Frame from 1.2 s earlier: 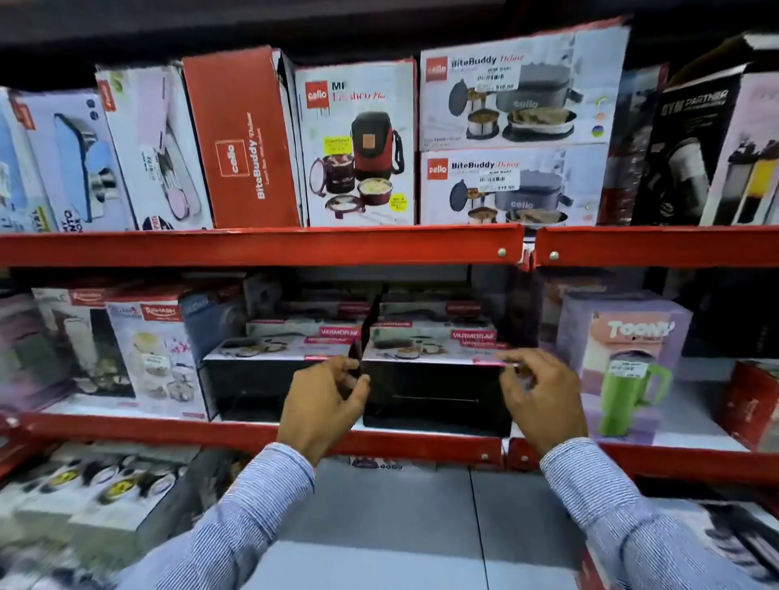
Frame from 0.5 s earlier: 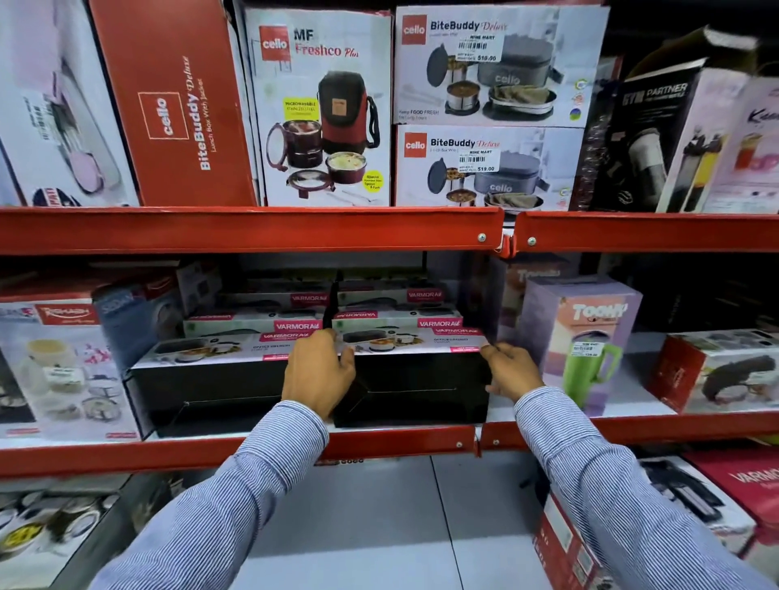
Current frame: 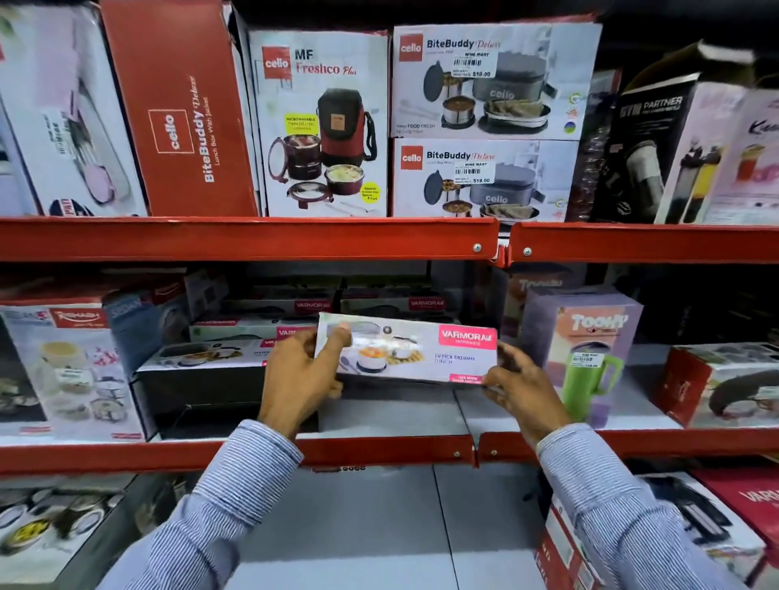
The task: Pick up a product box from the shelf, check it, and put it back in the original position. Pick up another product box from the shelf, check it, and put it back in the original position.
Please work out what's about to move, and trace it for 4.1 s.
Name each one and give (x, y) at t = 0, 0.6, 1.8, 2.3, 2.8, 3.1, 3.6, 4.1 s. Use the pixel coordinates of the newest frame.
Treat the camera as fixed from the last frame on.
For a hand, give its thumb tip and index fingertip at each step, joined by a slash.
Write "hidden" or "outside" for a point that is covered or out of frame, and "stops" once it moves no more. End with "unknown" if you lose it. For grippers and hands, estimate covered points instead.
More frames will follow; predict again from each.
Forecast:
Varmora lunch box carton: (408, 349) (423, 349) (406, 390) stops
left hand: (347, 322)/(347, 341) (344, 343)/(334, 358) (353, 405)/(328, 359) (363, 413)/(332, 360) (283, 399)/(266, 372) (173, 405)/(157, 388) (145, 397)/(126, 370) (142, 374)/(117, 358)
right hand: (484, 376)/(483, 345) (528, 369)/(511, 353) (481, 415)/(483, 386) (479, 414)/(482, 387) (443, 389)/(445, 363) (323, 409)/(328, 377) (274, 391)/(313, 360) (270, 378)/(305, 361)

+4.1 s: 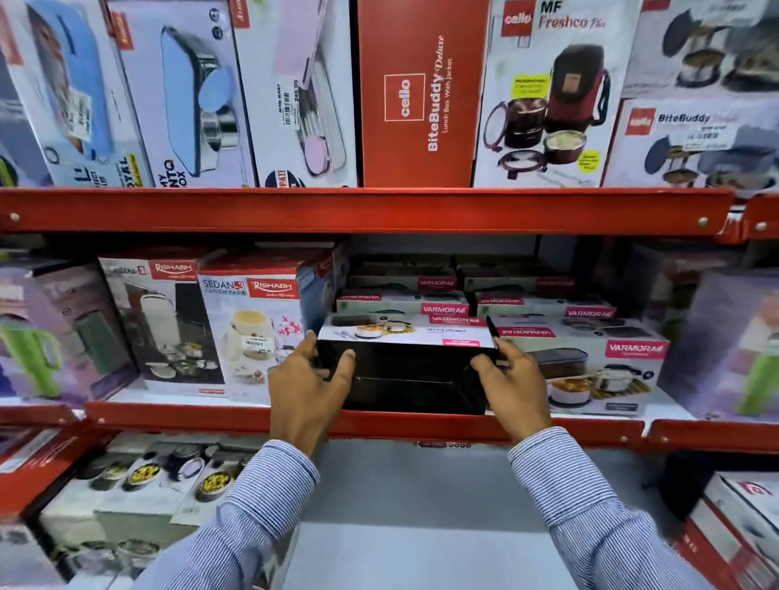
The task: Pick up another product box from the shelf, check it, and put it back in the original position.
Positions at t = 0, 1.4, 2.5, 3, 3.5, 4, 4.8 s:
Varmora lunch box carton: (405, 364) (408, 344) (403, 367) stops
left hand: (347, 343)/(313, 328) (329, 357)/(314, 337) (342, 400)/(322, 358) (339, 404)/(318, 363) (468, 385)/(462, 363) (568, 388)/(530, 346) (555, 391)/(513, 355)
right hand: (471, 353)/(484, 337) (494, 371)/(503, 337) (475, 403)/(483, 373) (475, 408)/(484, 374) (597, 407)/(595, 385) (664, 386)/(683, 358) (661, 395)/(659, 362)

